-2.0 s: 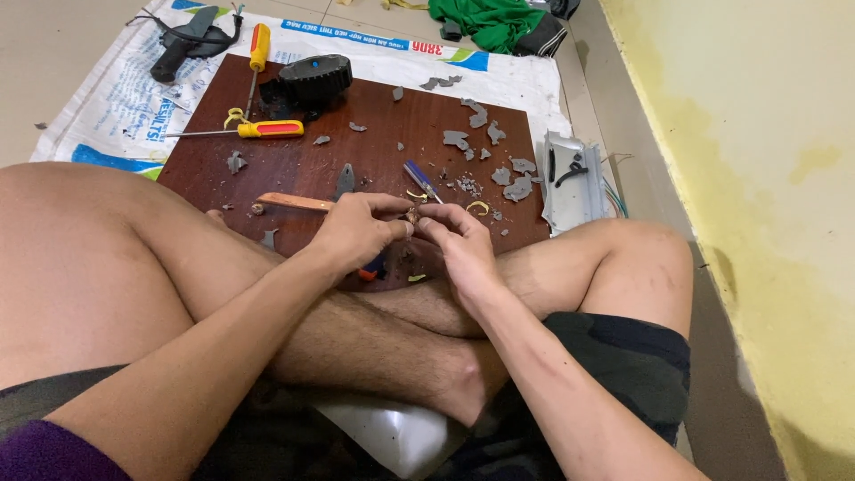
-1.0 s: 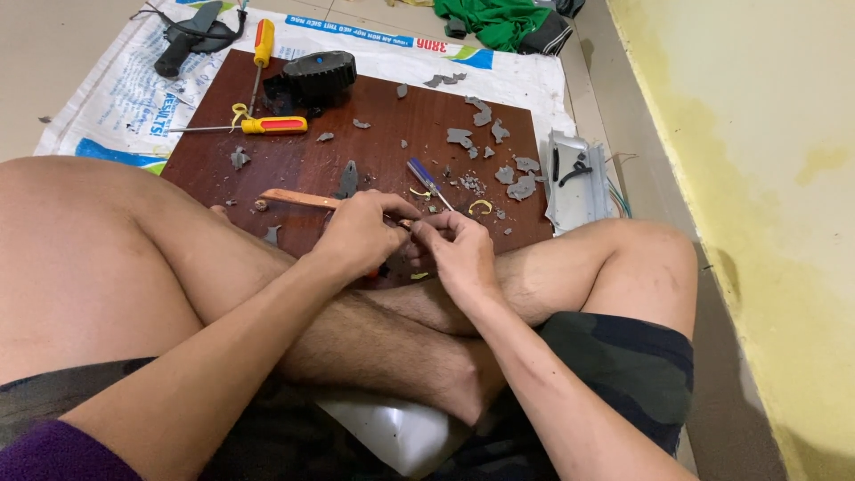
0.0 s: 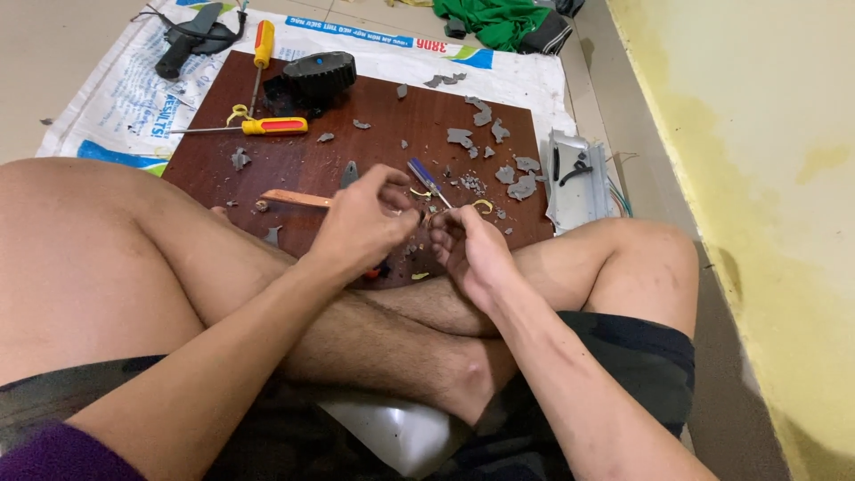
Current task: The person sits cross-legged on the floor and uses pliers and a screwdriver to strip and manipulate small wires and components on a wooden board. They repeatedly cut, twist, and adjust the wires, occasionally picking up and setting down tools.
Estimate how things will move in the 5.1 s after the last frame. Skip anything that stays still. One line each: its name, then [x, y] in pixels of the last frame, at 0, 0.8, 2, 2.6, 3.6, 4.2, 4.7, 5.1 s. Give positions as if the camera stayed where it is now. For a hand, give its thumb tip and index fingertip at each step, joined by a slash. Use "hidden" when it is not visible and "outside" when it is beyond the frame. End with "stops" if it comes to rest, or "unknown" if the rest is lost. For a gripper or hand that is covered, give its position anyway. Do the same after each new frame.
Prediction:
small copper wire coil: [403, 210] [392, 208] [395, 210] [402, 217] [399, 206] [367, 176] [407, 229] [383, 214]
left hand: [418, 220]/[409, 190] [385, 201]/[374, 206] [384, 193]/[387, 209] [392, 200]/[398, 210] [393, 193]/[393, 209] [358, 171]/[373, 174] [406, 220]/[403, 227] [375, 197]/[380, 211]
right hand: [451, 210]/[442, 216] [442, 215]/[430, 218] [464, 192]/[459, 199] [413, 222]/[411, 235] [424, 219]/[421, 229] [433, 212]/[427, 225] [466, 191]/[460, 198] [490, 183]/[497, 201]

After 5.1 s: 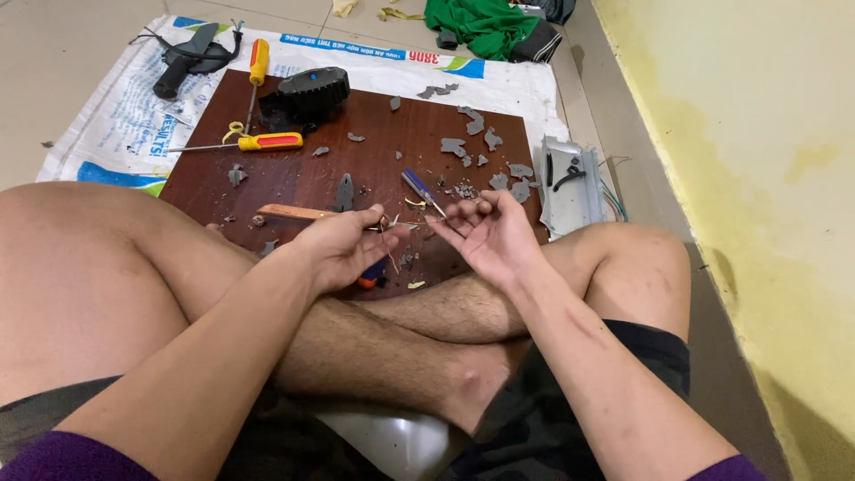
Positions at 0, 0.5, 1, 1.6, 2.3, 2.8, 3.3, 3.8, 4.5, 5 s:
small copper wire coil: [382, 222] [395, 238] [390, 237] [368, 199] hidden hidden [417, 226] [396, 216] [388, 212] hidden
left hand: [374, 206]/[380, 219] [390, 215]/[394, 232] [396, 225]/[389, 231] [349, 184]/[358, 188] [394, 234]/[392, 225] [420, 255]/[421, 243] [422, 236]/[411, 222] [388, 205]/[383, 209] [384, 198]/[387, 213] [380, 208]/[372, 221]
right hand: [487, 190]/[495, 207] [411, 241]/[411, 257] [424, 223]/[415, 225] [448, 219]/[442, 221] [478, 191]/[474, 199] [478, 194]/[480, 203] [433, 221]/[415, 198] [425, 232]/[428, 253] [448, 227]/[449, 249] [453, 219]/[450, 244]

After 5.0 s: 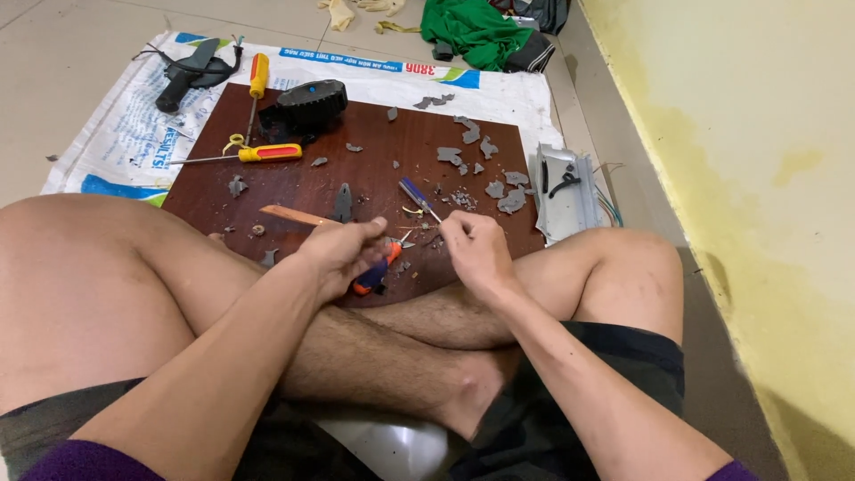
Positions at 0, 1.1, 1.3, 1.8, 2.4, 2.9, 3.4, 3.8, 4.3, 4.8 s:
small copper wire coil: hidden [382, 235] [371, 234] [374, 235] [378, 237] [363, 217] [371, 226] [371, 233] [354, 233] [390, 246]
left hand: [379, 219]/[371, 232] [374, 216]/[377, 235] [356, 217]/[381, 238] [388, 214]/[384, 239] [370, 216]/[370, 234] [351, 209]/[364, 220] [366, 208]/[370, 224] [380, 212]/[373, 230] [350, 221]/[346, 226] [383, 239]/[381, 237]
right hand: [450, 227]/[447, 252] [410, 254]/[424, 267] [416, 251]/[431, 268] [417, 252]/[434, 270] [415, 256]/[434, 273] [448, 232]/[448, 256] [461, 221]/[458, 246] [461, 224]/[456, 242] [470, 218]/[465, 240] [403, 260]/[408, 254]

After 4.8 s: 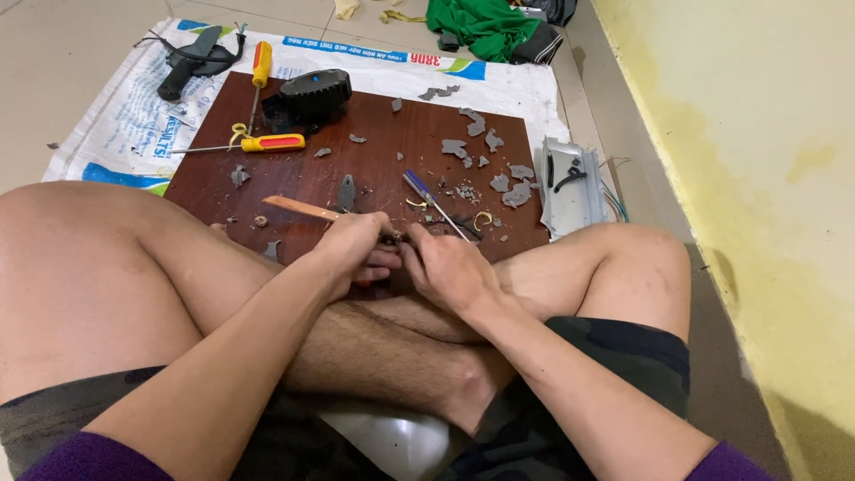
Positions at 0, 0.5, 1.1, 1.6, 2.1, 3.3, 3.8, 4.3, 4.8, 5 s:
small copper wire coil: [394, 237] [400, 239] [382, 223] [403, 244] [398, 236] [410, 244] [403, 238] [391, 228] [393, 229] [374, 214]
left hand: [387, 230]/[385, 228] [399, 229]/[390, 229] [377, 209]/[375, 219] [407, 226]/[400, 241] [402, 219]/[396, 235] [413, 234]/[400, 238] [407, 227]/[398, 231] [396, 210]/[376, 220] [392, 214]/[383, 229] [370, 200]/[366, 212]
right hand: [407, 251]/[412, 245] [416, 243]/[422, 241] [429, 230]/[430, 230] [442, 226]/[441, 230] [452, 225]/[451, 226] [409, 264]/[421, 256] [412, 248]/[414, 239] [420, 239]/[423, 239] [430, 227]/[434, 229] [421, 232]/[428, 235]

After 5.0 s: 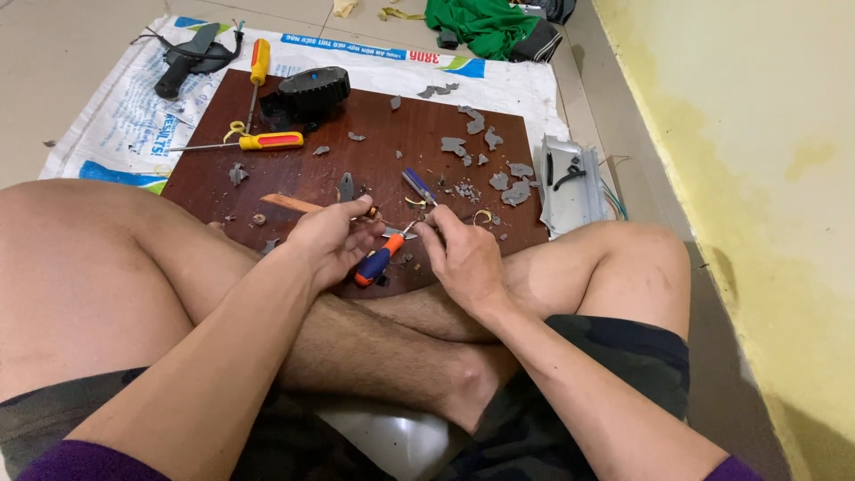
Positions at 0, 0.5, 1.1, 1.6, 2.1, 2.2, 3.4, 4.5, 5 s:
small copper wire coil: [371, 211] [403, 234] [385, 224] [376, 218] [401, 232] [378, 219] [407, 230] [394, 216] [398, 225]
left hand: [368, 198]/[364, 209] [405, 228]/[397, 225] [394, 200]/[383, 225] [375, 203]/[370, 216] [401, 220]/[390, 227] [375, 203]/[370, 216] [336, 162]/[356, 186] [387, 207]/[379, 213] [395, 222]/[392, 210]
right hand: [419, 229]/[427, 232] [413, 239]/[410, 229] [418, 235]/[421, 242] [423, 231]/[426, 241] [450, 211]/[448, 221] [443, 214]/[443, 224] [419, 234]/[419, 231] [421, 233]/[418, 229] [423, 226]/[430, 194]

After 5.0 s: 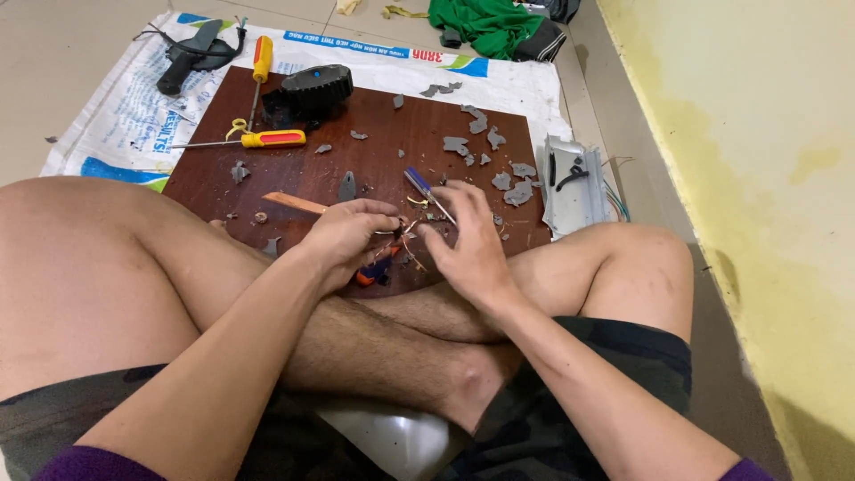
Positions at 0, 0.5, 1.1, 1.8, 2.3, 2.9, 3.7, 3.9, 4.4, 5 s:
left hand: [398, 220]/[395, 208] [400, 227]/[395, 214] [408, 242]/[407, 228] [395, 234]/[391, 219] [405, 231]/[397, 222] [391, 228]/[391, 224] [407, 239]/[406, 223] [406, 241]/[405, 229] [401, 225]/[398, 217] [388, 223]/[386, 221]
right hand: [426, 225]/[433, 193] [416, 240]/[417, 236] [447, 217]/[447, 222] [450, 215]/[468, 177] [414, 242]/[422, 247] [435, 231]/[435, 242] [421, 235]/[422, 240] [417, 240]/[426, 244] [412, 245]/[424, 249] [444, 222]/[449, 230]

